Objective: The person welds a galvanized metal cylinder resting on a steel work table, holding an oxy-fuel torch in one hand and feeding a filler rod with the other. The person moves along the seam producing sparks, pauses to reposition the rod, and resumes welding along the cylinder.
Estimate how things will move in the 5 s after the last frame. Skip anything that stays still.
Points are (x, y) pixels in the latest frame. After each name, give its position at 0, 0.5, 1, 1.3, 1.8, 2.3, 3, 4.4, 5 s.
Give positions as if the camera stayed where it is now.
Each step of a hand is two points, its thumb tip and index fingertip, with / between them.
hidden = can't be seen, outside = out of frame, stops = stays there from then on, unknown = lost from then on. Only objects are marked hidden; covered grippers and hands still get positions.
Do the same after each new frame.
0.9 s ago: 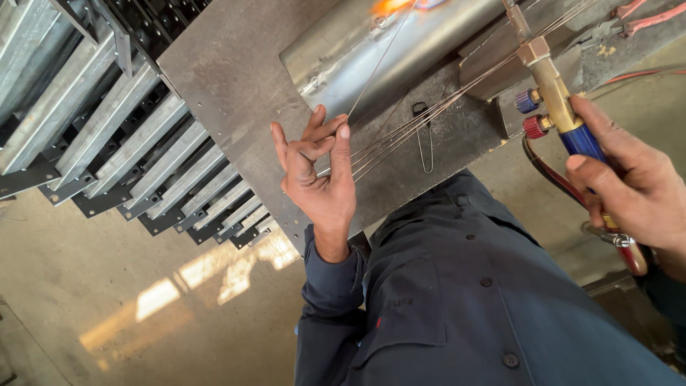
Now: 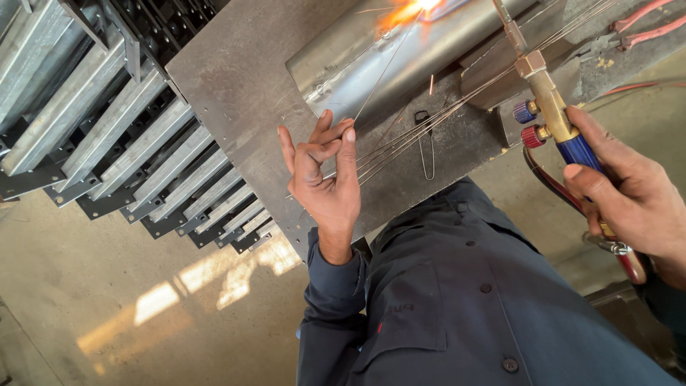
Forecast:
right hand: (572, 176)/(574, 116) (571, 178)/(571, 119) (579, 184)/(573, 122) (579, 183)/(575, 123) (571, 181)/(572, 122) (572, 178)/(572, 120) (570, 182)/(571, 121) (567, 182)/(565, 124) (563, 183)/(561, 126)

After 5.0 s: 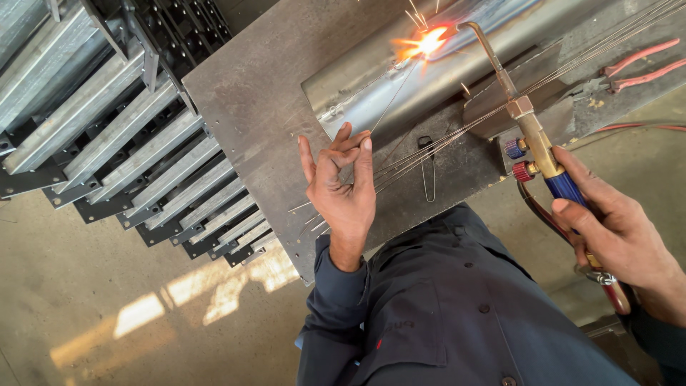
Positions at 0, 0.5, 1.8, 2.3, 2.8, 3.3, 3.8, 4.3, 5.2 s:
brass oxy-fuel torch with blue grip: (535, 137) (533, 138) (531, 141) (530, 139) (529, 139) (528, 141) (527, 140) (527, 140) (582, 147)
thin metal filler rod: (393, 98) (393, 99) (390, 96) (390, 97) (390, 97) (389, 97) (388, 97) (386, 96) (380, 113)
left hand: (367, 142)/(358, 162) (366, 142)/(357, 161) (365, 141)/(358, 159) (367, 139)/(359, 159) (367, 139)/(359, 158) (367, 138)/(360, 157) (366, 137)/(358, 157) (366, 135)/(359, 153) (372, 163)/(331, 143)
right hand: (558, 211)/(557, 157) (557, 211)/(555, 158) (558, 213)/(554, 160) (557, 211)/(552, 158) (557, 211)/(552, 159) (555, 213)/(551, 159) (555, 213)/(550, 159) (557, 215)/(550, 161) (579, 222)/(595, 166)

